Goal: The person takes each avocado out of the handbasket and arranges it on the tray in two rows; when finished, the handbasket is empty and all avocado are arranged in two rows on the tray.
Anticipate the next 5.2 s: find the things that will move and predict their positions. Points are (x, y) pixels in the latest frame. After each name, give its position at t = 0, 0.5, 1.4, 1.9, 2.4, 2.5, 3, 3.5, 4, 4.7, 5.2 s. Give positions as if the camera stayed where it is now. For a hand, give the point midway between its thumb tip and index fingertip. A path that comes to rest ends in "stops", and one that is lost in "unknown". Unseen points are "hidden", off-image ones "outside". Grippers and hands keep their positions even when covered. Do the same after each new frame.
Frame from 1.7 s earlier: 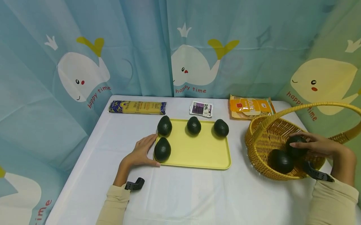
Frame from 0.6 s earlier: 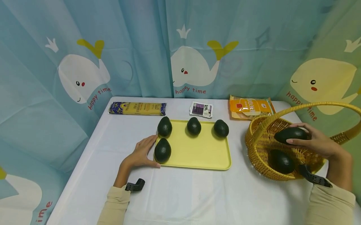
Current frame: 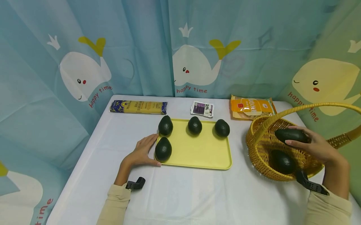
dark green avocado: (293, 136) (293, 137) (290, 139) (285, 146) (278, 154) (274, 155) (255, 156) (226, 150) (207, 150) (197, 154) (199, 154)
right hand: (295, 135) (299, 137) (299, 141) unknown

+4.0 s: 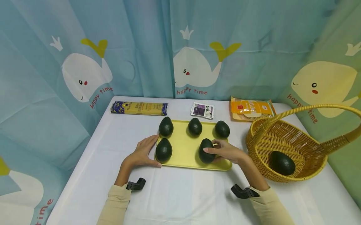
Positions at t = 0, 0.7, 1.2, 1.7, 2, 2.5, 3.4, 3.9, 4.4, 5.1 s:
dark green avocado: (207, 151) (197, 154) (199, 154) (198, 155) (197, 155) (196, 155) (194, 154) (192, 154) (193, 155) (196, 152)
right hand: (213, 148) (204, 150) (203, 146) (201, 148) (200, 148) (200, 151) (201, 150) (196, 151) (194, 152) (201, 144)

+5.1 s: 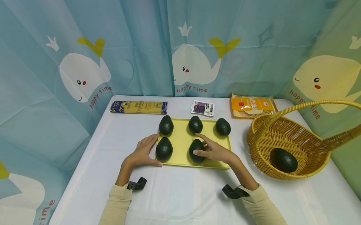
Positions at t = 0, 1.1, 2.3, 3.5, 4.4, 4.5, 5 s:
right hand: (202, 143) (202, 144) (220, 140) (286, 142) (291, 147) (292, 148) (290, 151)

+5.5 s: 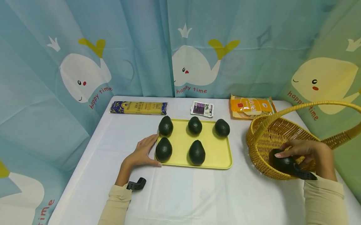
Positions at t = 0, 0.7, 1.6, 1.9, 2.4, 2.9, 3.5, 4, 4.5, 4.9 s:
dark green avocado: (283, 161) (282, 161) (282, 149) (281, 147) (279, 150) (270, 158) (246, 158) (230, 153) (227, 152) (226, 152)
right hand: (287, 152) (287, 152) (285, 144) (284, 142) (285, 142) (274, 151) (250, 154) (234, 149) (230, 148) (229, 144)

